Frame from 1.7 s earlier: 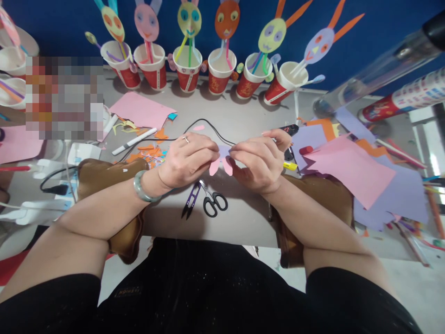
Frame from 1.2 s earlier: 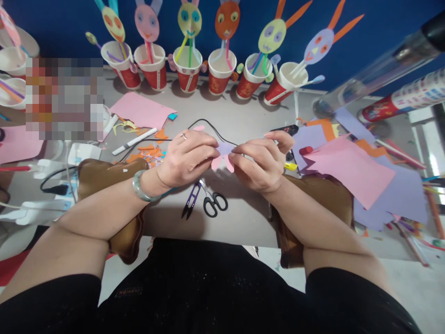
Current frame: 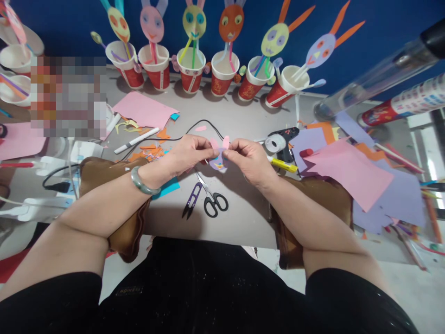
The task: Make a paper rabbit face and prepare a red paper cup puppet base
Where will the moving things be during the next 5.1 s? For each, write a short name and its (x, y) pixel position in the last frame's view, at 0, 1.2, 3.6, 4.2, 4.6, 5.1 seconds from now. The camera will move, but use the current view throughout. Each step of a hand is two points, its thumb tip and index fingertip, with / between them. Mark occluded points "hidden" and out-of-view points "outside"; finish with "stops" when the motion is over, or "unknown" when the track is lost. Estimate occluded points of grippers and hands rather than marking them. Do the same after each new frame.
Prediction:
clear pen with black grip: hidden hidden (268, 190) (268, 190) (259, 182) (231, 174)
left hand: (223, 153)/(213, 156) (222, 151)/(214, 157) (213, 198)/(209, 189) (223, 205)/(223, 175) (224, 206)/(225, 175) (224, 209)/(226, 178)
right hand: (219, 152)/(227, 155) (219, 153)/(226, 156) (267, 227)/(276, 224) (271, 203)/(263, 194) (261, 198)/(250, 184) (239, 171)/(223, 168)

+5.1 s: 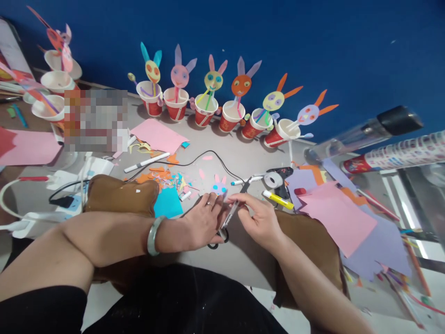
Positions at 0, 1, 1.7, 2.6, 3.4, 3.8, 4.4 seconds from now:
clear pen with black grip: (234, 206) (246, 204) (246, 205) (249, 202) (249, 203) (245, 203) (240, 203)
right hand: (242, 204)/(227, 199) (239, 195)/(232, 186) (231, 196)/(230, 192) (230, 195)/(230, 191) (230, 194)/(232, 192) (228, 195)/(227, 192) (225, 197)/(225, 195)

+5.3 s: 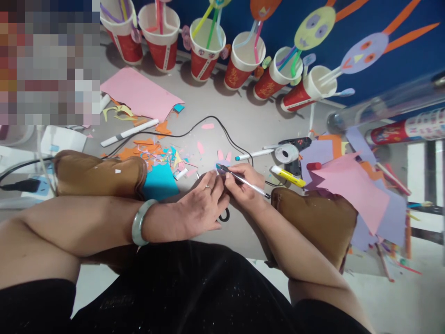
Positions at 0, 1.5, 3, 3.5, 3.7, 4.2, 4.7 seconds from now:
clear pen with black grip: (245, 182) (245, 182) (247, 183) (248, 183) (258, 182) (256, 183) (254, 183)
right hand: (227, 174)/(228, 171) (227, 174)/(229, 171) (230, 174)/(230, 171) (230, 173)/(231, 172) (239, 171)/(241, 170) (238, 174)/(239, 173) (237, 172)/(237, 171)

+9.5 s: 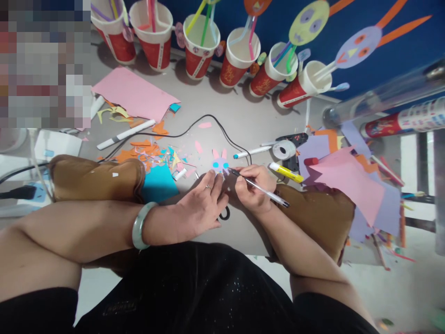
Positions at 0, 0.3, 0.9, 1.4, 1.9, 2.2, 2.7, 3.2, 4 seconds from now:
clear pen with black grip: (258, 187) (257, 186) (253, 183) (252, 182) (251, 182) (251, 183) (251, 188) (248, 186) (250, 182)
right hand: (238, 176)/(241, 176) (236, 177)/(238, 175) (235, 173)/(236, 172) stops

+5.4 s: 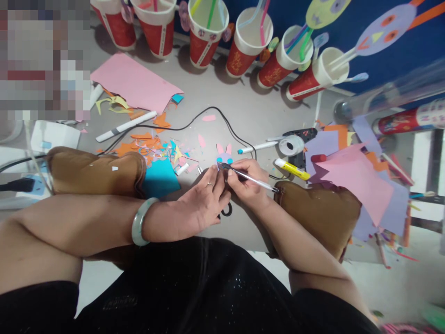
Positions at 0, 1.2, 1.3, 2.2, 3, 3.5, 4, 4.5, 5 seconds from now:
clear pen with black grip: (250, 179) (266, 178) (265, 177) (263, 176) (271, 179) (254, 180) (251, 178) stops
right hand: (228, 171)/(231, 168) (243, 169)/(248, 170) (243, 168)/(247, 170) (243, 167)/(246, 167) (249, 168)/(253, 169) (234, 172)/(237, 170) (231, 171)/(233, 168) stops

